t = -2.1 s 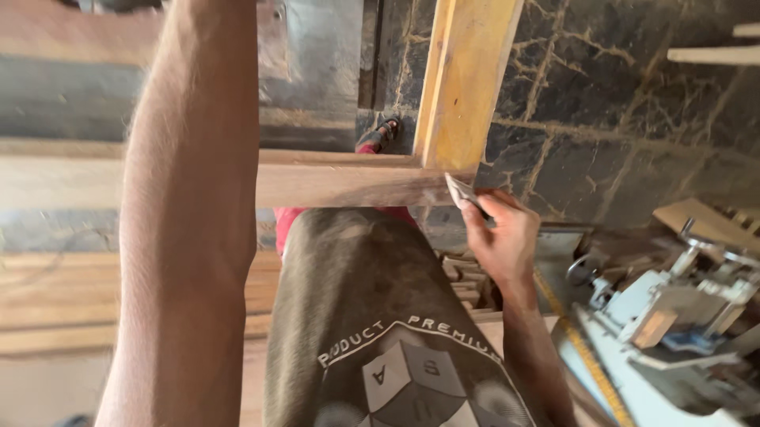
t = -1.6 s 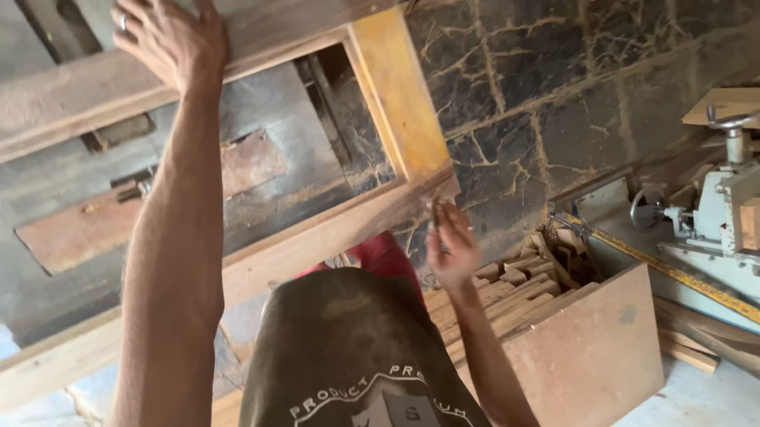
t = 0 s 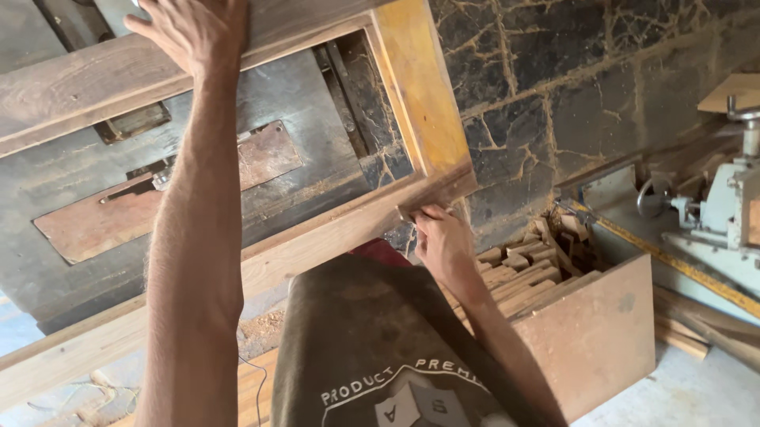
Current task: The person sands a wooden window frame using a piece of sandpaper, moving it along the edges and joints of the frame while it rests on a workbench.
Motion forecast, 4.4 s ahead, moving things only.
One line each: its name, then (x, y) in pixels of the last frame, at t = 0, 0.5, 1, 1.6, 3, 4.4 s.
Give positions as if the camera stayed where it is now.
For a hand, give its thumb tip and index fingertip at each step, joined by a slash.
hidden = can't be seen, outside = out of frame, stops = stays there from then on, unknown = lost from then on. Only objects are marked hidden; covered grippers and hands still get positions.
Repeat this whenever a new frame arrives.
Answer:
small flat scraper-like sanding piece: (408, 213) (450, 258) (454, 219) (234, 344) (275, 350) outside
right hand: (419, 237)/(419, 230) (461, 266)/(451, 256) (471, 206)/(476, 193) (248, 346)/(236, 340) (292, 348)/(289, 353) (91, 426)/outside

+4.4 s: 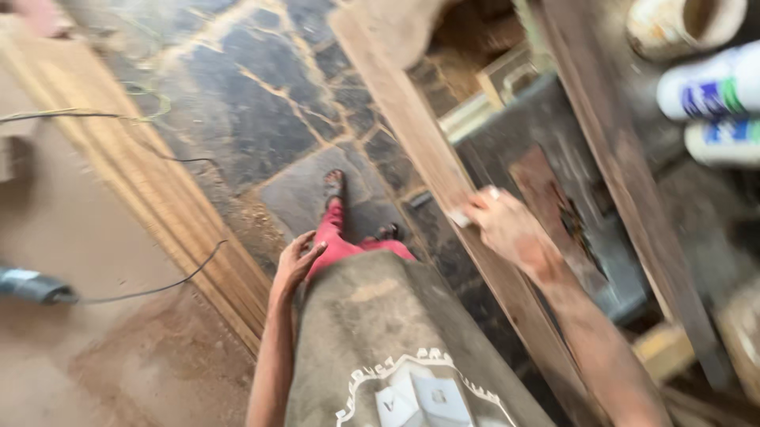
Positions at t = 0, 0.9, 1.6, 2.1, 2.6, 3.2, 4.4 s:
small flat scraper-like sanding piece: (463, 215) (619, 244) (535, 153) (530, 155) (503, 167) (534, 184) outside
left hand: (321, 243)/(310, 230) (431, 267)/(435, 262) outside/(404, 4) outside outside outside outside/(474, 13)
right hand: (485, 222)/(465, 212) (616, 262)/(615, 256) (532, 167)/(547, 151) (520, 167)/(519, 163) (506, 175)/(511, 177) (541, 180)/(542, 186) (462, 4)/outside

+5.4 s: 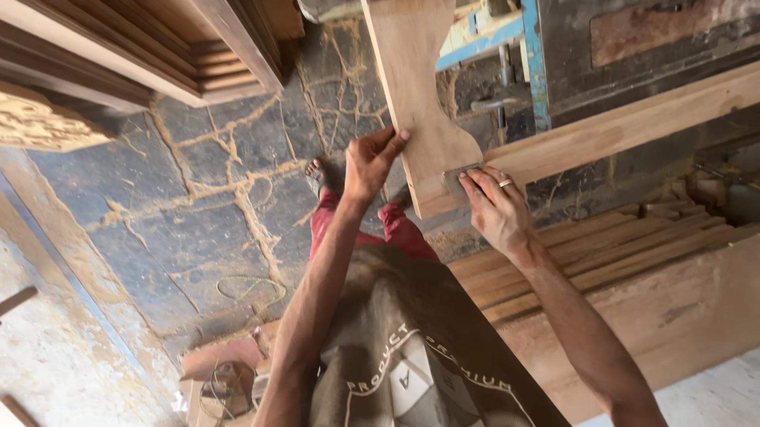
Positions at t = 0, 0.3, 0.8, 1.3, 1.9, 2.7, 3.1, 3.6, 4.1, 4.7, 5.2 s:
small flat scraper-like sanding piece: (457, 181) (458, 180) (477, 172) (408, 212) (464, 198) (464, 186) (455, 199) (455, 173) (447, 136) (582, 221) (529, 217)
left hand: (406, 132)/(401, 141) (406, 132)/(403, 139) (408, 138)/(407, 125) (407, 138)/(409, 124) (403, 135)/(404, 137) (404, 143)/(404, 141) (405, 143)/(402, 144) (403, 142)/(396, 134) (398, 145)/(385, 123) (376, 128)/(372, 121) (336, 102)/(342, 120)
right hand: (477, 195)/(464, 178) (482, 194)/(469, 175) (483, 194)/(483, 174) (430, 230)/(423, 212) (475, 218)/(474, 208) (473, 195)/(469, 184) (472, 205)/(468, 203) (461, 182)/(452, 174) (457, 142)/(447, 139) (591, 231)/(587, 235) (537, 222)/(533, 220)

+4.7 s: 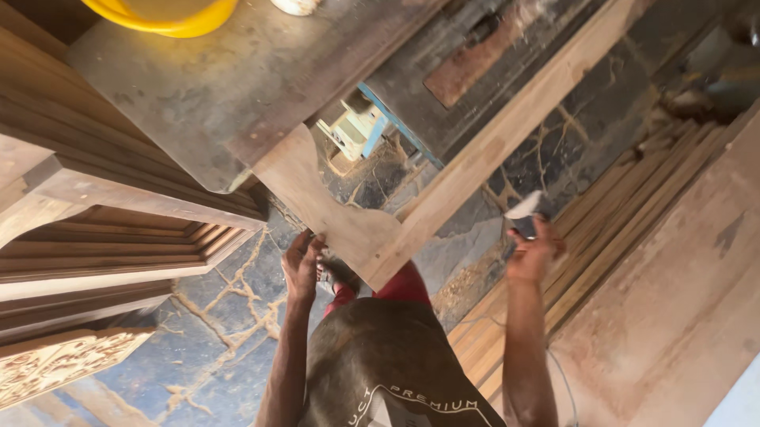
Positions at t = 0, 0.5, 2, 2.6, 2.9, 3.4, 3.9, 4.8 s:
small flat scraper-like sanding piece: (525, 213) (493, 223) (456, 21) (445, 32) (480, 16) (441, 34) (434, 29) (422, 56)
left hand: (318, 237)/(317, 228) (281, 232)/(294, 241) (319, 37)/(273, 26) (318, 40)/(272, 30) (316, 40)/(273, 31) (314, 38)/(272, 29) (313, 40)/(271, 31) (302, 49)/(265, 39)
right hand: (536, 218)/(535, 223) (502, 224)/(499, 223) (464, 38)/(460, 24) (458, 33)/(459, 33) (484, 16)/(477, 13) (454, 52)/(447, 34) (444, 36)/(441, 37) (424, 76)/(417, 64)

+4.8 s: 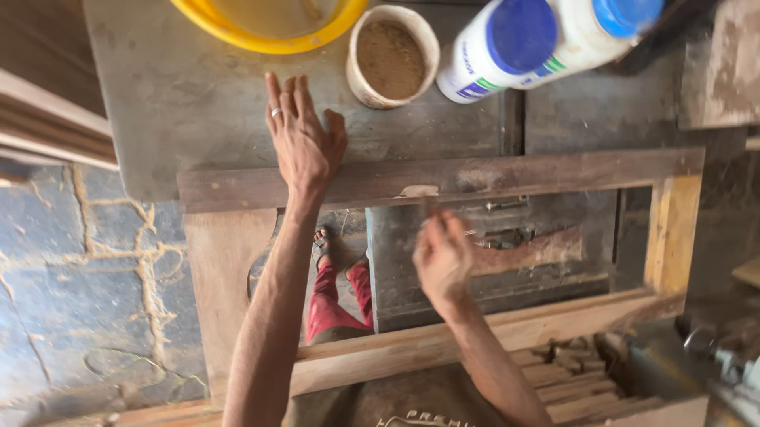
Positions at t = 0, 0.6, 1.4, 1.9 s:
small flat scraper-like sanding piece: (432, 209) (390, 200) (357, 198) (414, 203)
left hand: (328, 113)/(298, 75) (319, 114)/(291, 75) (311, 116)/(286, 83) (305, 113)/(276, 81)
right hand: (419, 228)/(423, 210) (389, 206)/(387, 200) (383, 191)/(366, 190) (437, 207)/(418, 201)

